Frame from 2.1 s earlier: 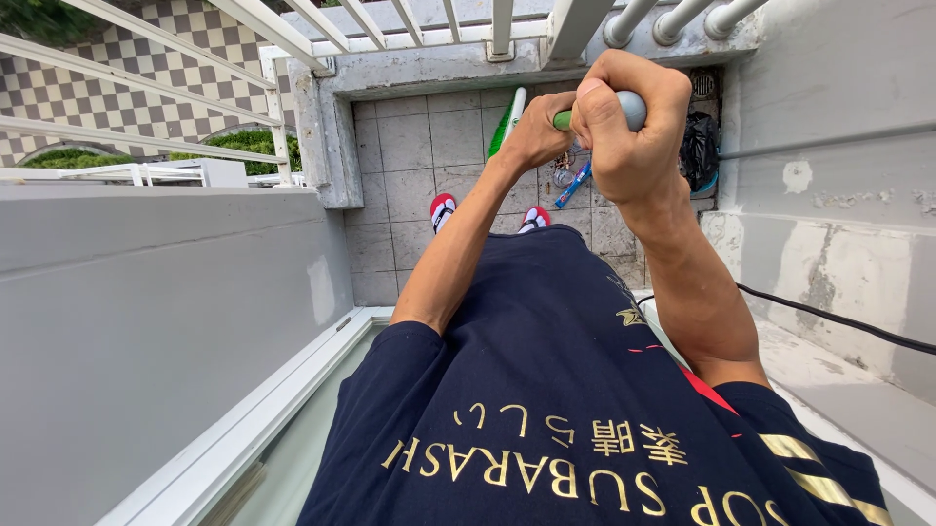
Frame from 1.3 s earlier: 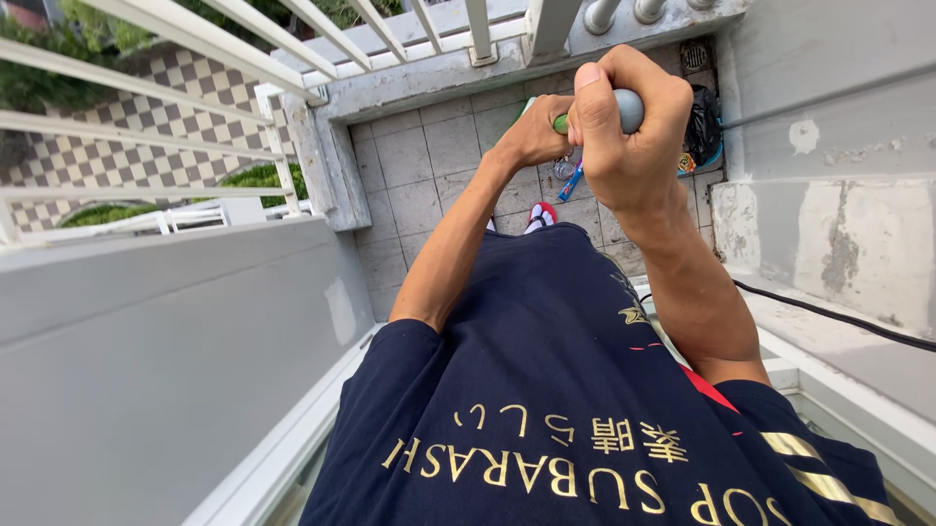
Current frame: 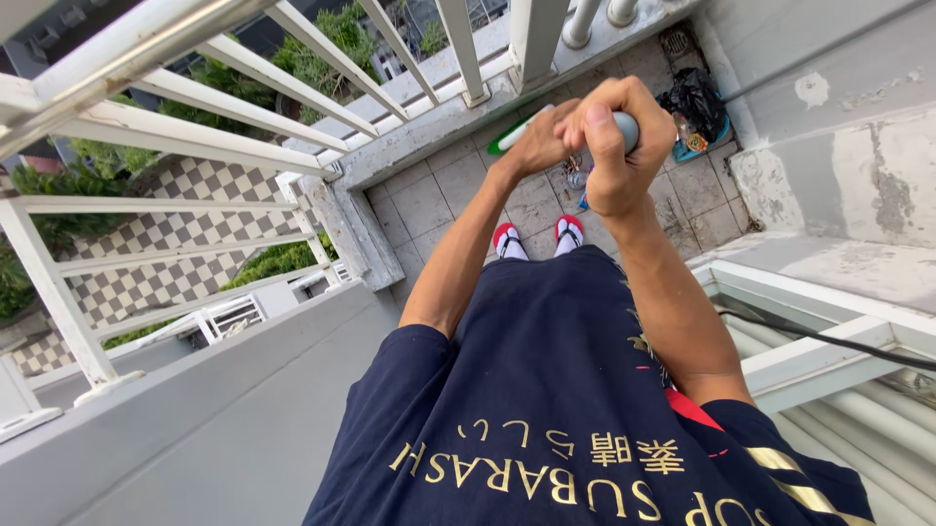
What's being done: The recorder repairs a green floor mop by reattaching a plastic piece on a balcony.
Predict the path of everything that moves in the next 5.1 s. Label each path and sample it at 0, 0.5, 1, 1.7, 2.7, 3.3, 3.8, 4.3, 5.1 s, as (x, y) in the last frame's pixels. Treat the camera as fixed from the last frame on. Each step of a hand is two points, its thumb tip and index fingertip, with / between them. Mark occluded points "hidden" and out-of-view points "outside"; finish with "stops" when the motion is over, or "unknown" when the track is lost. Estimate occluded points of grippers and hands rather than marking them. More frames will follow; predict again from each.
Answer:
green and white floor brush with long handle: (562, 131) (564, 140) (622, 171) (667, 210) (620, 259) (552, 281) (569, 274) (605, 267) (612, 274)
left hand: (587, 140)/(590, 119) (590, 145)/(587, 125) (629, 169)/(629, 152) (671, 196)/(666, 182) (611, 235)/(610, 222) (553, 258)/(551, 252) (581, 254)/(574, 251) (617, 246)/(611, 245) (619, 248)/(621, 238)
right hand: (599, 106)/(589, 122) (602, 102)/(593, 134) (686, 138)/(676, 177) (749, 203)/(745, 236) (726, 280)/(704, 288) (590, 287)/(601, 307) (607, 286)/(620, 305) (651, 286)/(663, 304) (654, 300)/(655, 315)

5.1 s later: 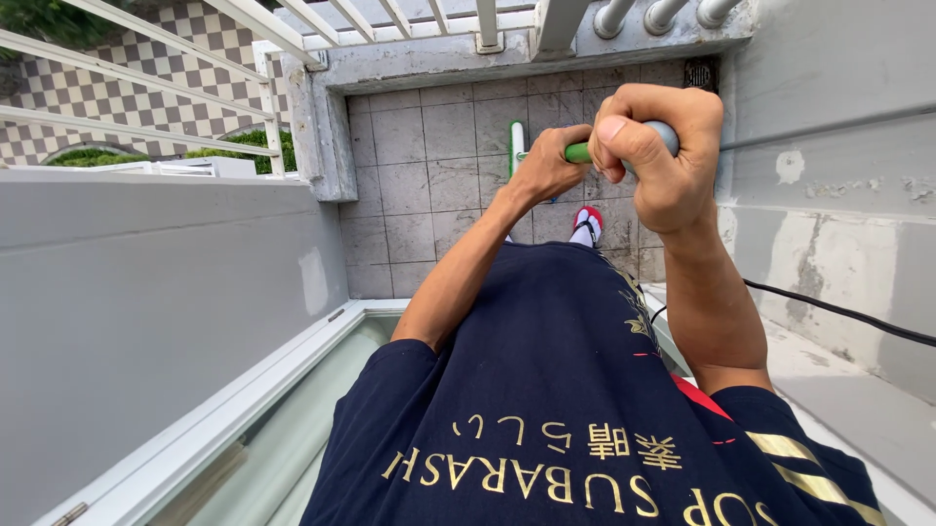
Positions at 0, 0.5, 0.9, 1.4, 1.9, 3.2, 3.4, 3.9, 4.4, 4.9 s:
green and white floor brush with long handle: (578, 152) (546, 171) (526, 185) (539, 189) (560, 188) (575, 190) (574, 192) (541, 186) (532, 177) (548, 173)
left hand: (591, 157)/(596, 150) (546, 170)/(553, 162) (523, 183)/(524, 181) (543, 185)/(542, 180) (573, 178)/(576, 174) (606, 185)/(600, 185) (596, 189)/(594, 187) (547, 182)/(550, 178) (540, 176)/(540, 175) (561, 175)/(564, 171)
right hand: (615, 121)/(609, 154) (609, 124)/(601, 148) (570, 150)/(570, 177) (577, 164)/(578, 193) (578, 166)/(587, 194) (577, 179)/(585, 204) (587, 183)/(591, 209) (580, 162)/(578, 190) (564, 148)/(564, 178) (572, 145)/(573, 183)

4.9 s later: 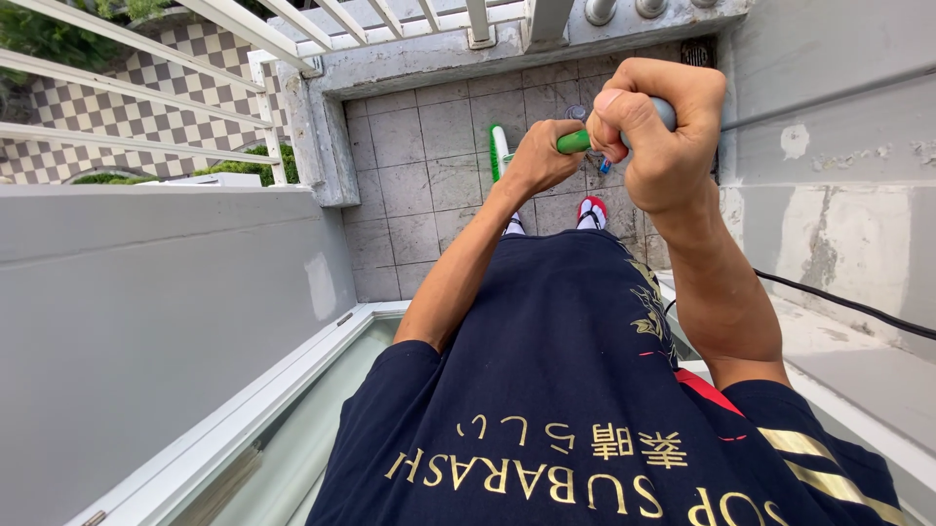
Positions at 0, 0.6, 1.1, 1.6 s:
green and white floor brush with long handle: (572, 142) (575, 153) (615, 158) (619, 172)
left hand: (579, 149)/(581, 145) (595, 153)/(593, 149) (626, 154)/(628, 153) (641, 171)/(633, 172)
right hand: (611, 95)/(611, 139) (604, 117)/(608, 157) (651, 127)/(656, 168) (650, 151)/(657, 188)

